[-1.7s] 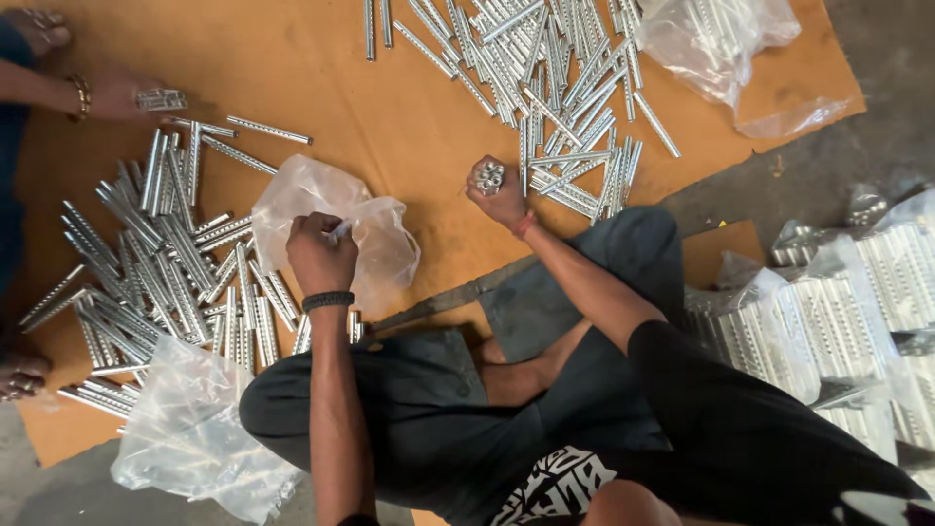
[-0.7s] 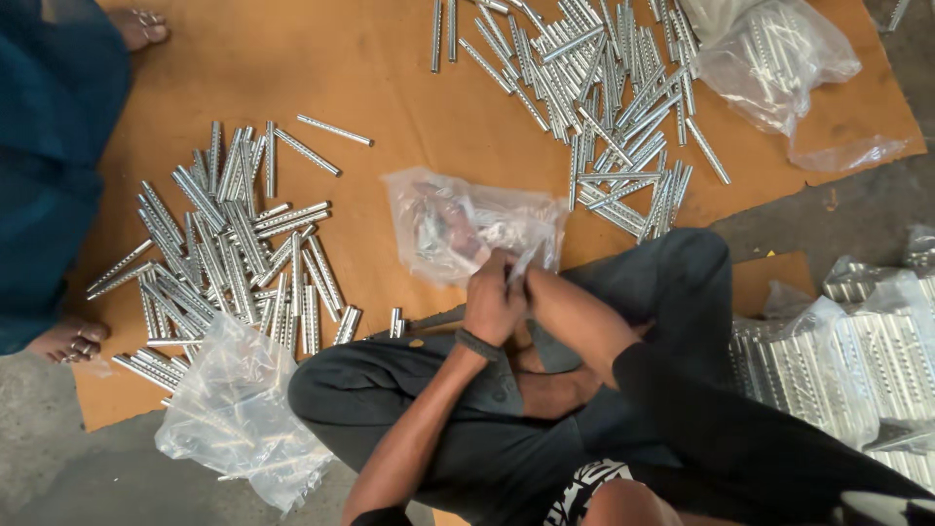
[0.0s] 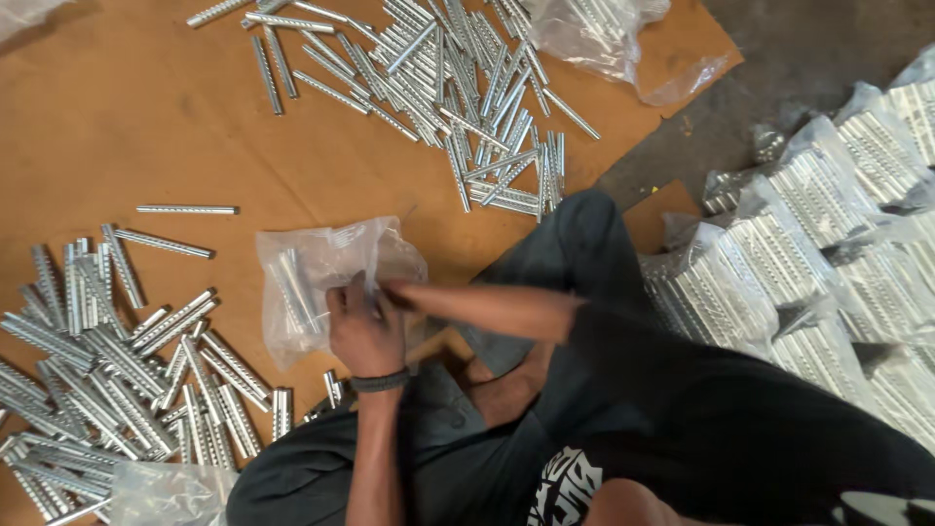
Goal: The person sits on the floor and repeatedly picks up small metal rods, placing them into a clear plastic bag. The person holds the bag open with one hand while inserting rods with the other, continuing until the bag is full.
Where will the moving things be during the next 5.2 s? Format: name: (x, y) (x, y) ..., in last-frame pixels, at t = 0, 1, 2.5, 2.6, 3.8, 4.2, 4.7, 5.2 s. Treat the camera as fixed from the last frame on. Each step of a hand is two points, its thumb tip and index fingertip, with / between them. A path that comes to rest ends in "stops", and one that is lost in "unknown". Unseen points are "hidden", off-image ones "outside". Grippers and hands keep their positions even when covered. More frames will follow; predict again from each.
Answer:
bundle of metal rods: hidden (488, 198) (445, 219) (448, 219) (315, 288) (315, 288) hidden hidden
bundle of metal rods: (549, 172) (549, 172) (549, 172) (549, 172) (529, 175) (543, 164) (497, 166) (442, 226)
left hand: (378, 294)/(362, 269) (372, 291)/(361, 273) (351, 292)/(344, 279) (352, 291)/(343, 279) (358, 282)/(355, 272) (366, 282)/(361, 274) (360, 283)/(357, 274) (357, 287)/(355, 277)
right hand: (392, 320)/(373, 315) (501, 214)/(496, 187) (428, 235)/(437, 230) (429, 236)/(440, 232) (525, 158)/(534, 163) (521, 154)/(543, 148) (477, 159)/(484, 145) (430, 236)/(435, 223)

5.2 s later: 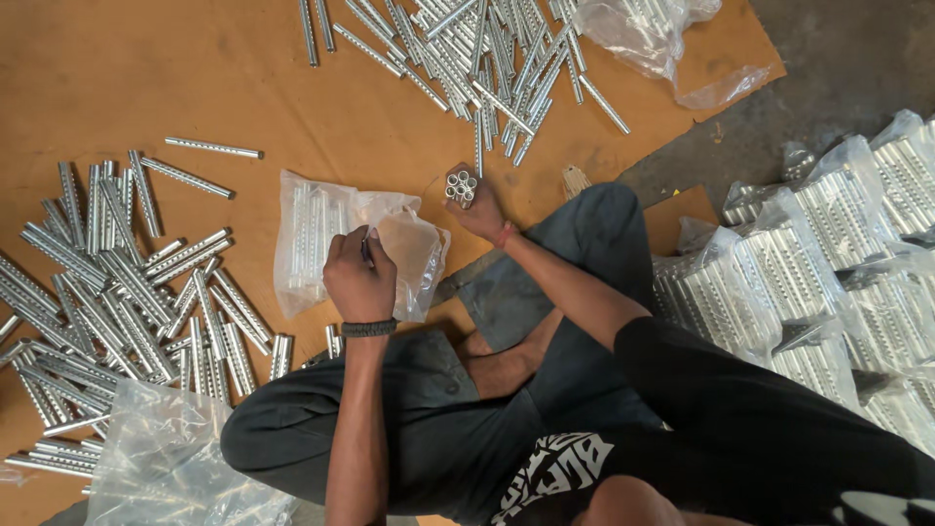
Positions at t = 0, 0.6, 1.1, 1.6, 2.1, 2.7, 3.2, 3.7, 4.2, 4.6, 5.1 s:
clear plastic bag: (359, 245) (360, 244) (359, 247) (360, 243) (355, 243) (357, 247) (357, 247) (344, 245) (340, 248) (351, 244) (356, 242)
bundle of metal rods: (462, 187) (483, 175) (488, 188) (502, 192) (506, 221) (548, 196) (570, 219) (340, 260) (322, 246) hidden hidden
bundle of metal rods: hidden hidden hidden hidden hidden hidden hidden hidden (495, 131) (530, 129) (555, 142)
left hand: (370, 236)/(369, 227) (372, 237)/(369, 228) (374, 239)/(371, 230) (380, 238)/(376, 231) (393, 250)/(373, 224) (461, 265)/(464, 261) (420, 267)/(409, 242) (415, 281)/(397, 230) (393, 279)/(369, 224) (400, 276)/(380, 221) (402, 275)/(387, 223)
right hand: (446, 202)/(453, 190) (459, 187)/(470, 176) (459, 186)/(475, 190) (490, 178)/(503, 175) (531, 187)/(532, 192) (560, 169)/(565, 168) (508, 228)/(533, 224) (358, 254)/(361, 261) (433, 246)/(428, 247) (510, 128)/(534, 118) (530, 136)/(534, 136)

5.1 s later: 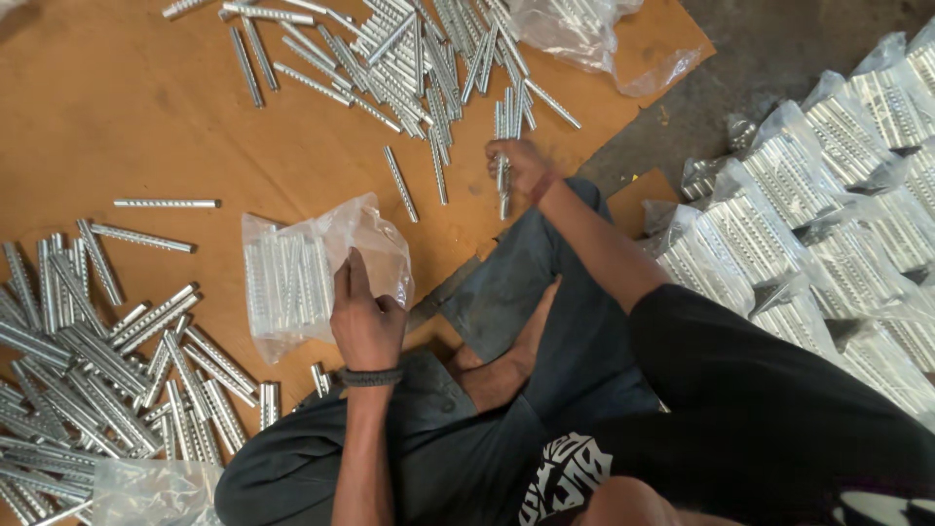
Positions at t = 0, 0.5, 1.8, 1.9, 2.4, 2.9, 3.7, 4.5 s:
clear plastic bag: (324, 275) (324, 270) (295, 292) (299, 286) (310, 283) (320, 277) (312, 270) (320, 264)
bundle of metal rods: (507, 146) (476, 146) (294, 301) (272, 307) hidden hidden hidden hidden
bundle of metal rods: hidden hidden hidden hidden (438, 128) (465, 141) (416, 108) (447, 136)
left hand: (376, 300)/(353, 250) (378, 299)/(357, 250) (365, 302)/(337, 252) (364, 305)/(337, 257) (353, 299)/(323, 246) (361, 296)/(335, 243) (369, 293)/(347, 241) (373, 290)/(354, 239)
right hand: (484, 143)/(488, 143) (447, 162)/(456, 149) (322, 286)/(320, 289) (318, 292)/(316, 294) (428, 154)/(433, 160) (454, 146)/(463, 138) (421, 134)/(428, 126) (427, 146)/(436, 133)

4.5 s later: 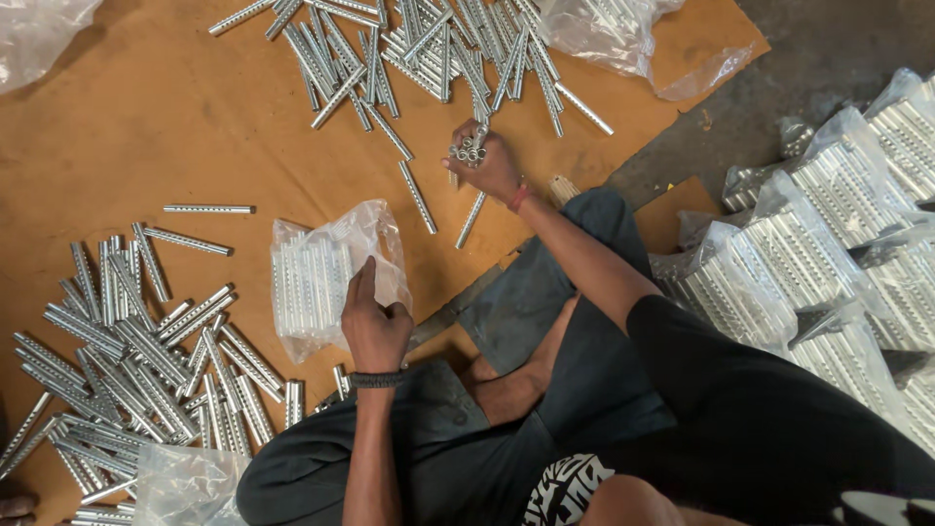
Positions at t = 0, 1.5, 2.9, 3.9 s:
clear plastic bag: (339, 278) (336, 282) (314, 292) (318, 287)
bundle of metal rods: (467, 150) (472, 154) (417, 126) (405, 184)
metal rod: (418, 196) (418, 196) (418, 196) (428, 218)
left hand: (387, 305)/(369, 257) (386, 304)/(366, 255) (352, 303)/(313, 259) (362, 303)/(332, 254)
right hand: (447, 161)/(456, 147) (447, 165)/(466, 163) (424, 152)/(426, 126) (407, 201)/(422, 193)

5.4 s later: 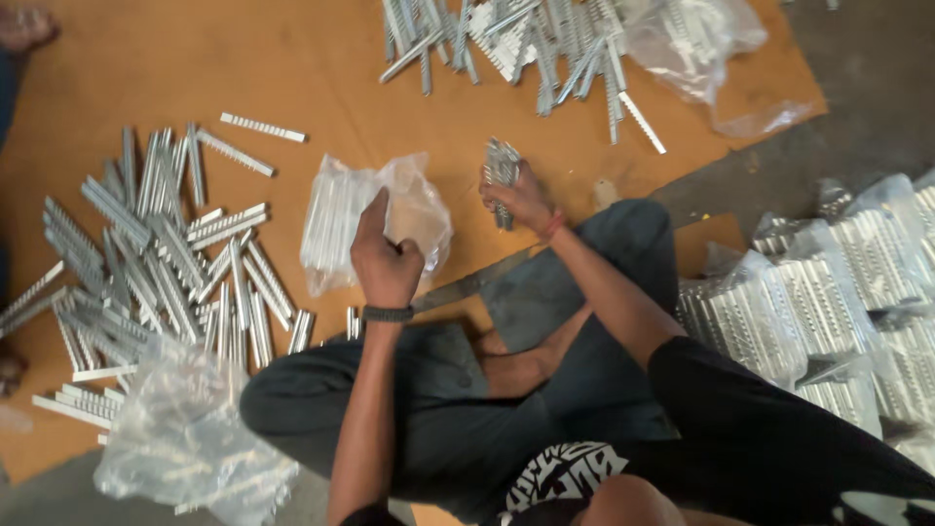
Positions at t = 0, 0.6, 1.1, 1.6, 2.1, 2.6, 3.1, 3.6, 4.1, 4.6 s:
clear plastic bag: (374, 222) (381, 219) (380, 220) (386, 208) (384, 225) (389, 228) (392, 227) (388, 229) stops
bundle of metal rods: (501, 178) (364, 222) hidden hidden hidden hidden hidden hidden hidden hidden
bundle of metal rods: hidden hidden hidden (519, 37) (586, 88) (529, 149) (524, 153) (522, 160) (368, 231) hidden
right hand: (478, 184)/(481, 174) (357, 238)/(357, 240) (514, 37)/(537, 37) (521, 65)/(539, 46) (556, 98)/(597, 68) (500, 154)/(514, 142) (502, 158)/(513, 152) (493, 165)/(497, 167) (358, 261)/(370, 258) (561, 120)/(606, 105)

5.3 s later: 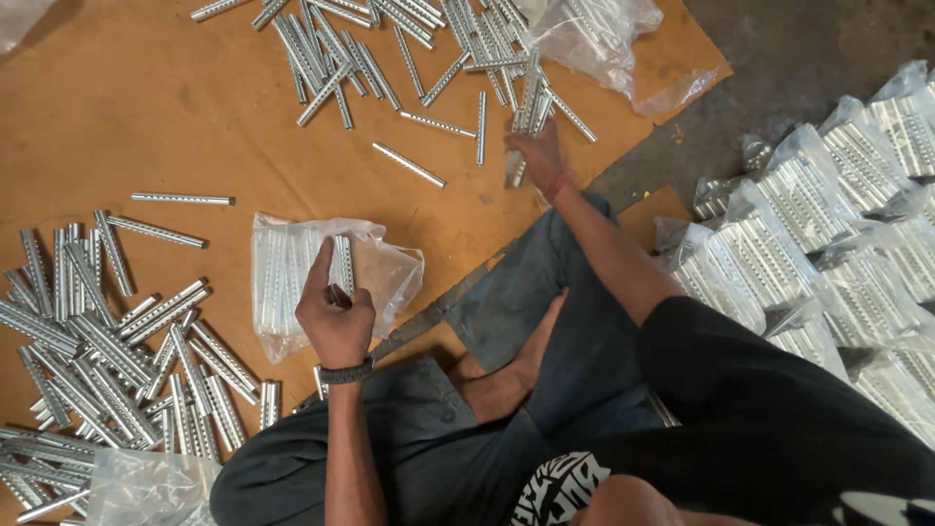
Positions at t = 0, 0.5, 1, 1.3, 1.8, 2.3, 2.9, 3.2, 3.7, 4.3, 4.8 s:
clear plastic bag: (333, 281) (347, 270) (345, 281) (343, 285) (309, 282) (300, 285) (333, 283) (329, 281) (314, 282) stops
bundle of metal rods: (527, 124) (502, 143) (481, 157) (481, 157) (397, 293) (322, 270) (352, 269) (352, 269) hidden hidden hidden
bundle of metal rods: hidden hidden hidden hidden hidden hidden (499, 151) (477, 111) (411, 135) (411, 113) (451, 122)
right hand: (506, 134)/(511, 124) (484, 161)/(495, 156) (453, 172)/(464, 165) (452, 169)/(465, 164) (365, 299)/(372, 293) (338, 296)/(338, 295) (511, 163)/(511, 147) (462, 120)/(479, 116) (420, 151)/(429, 138) (411, 125)/(417, 108) (436, 138)/(440, 129)

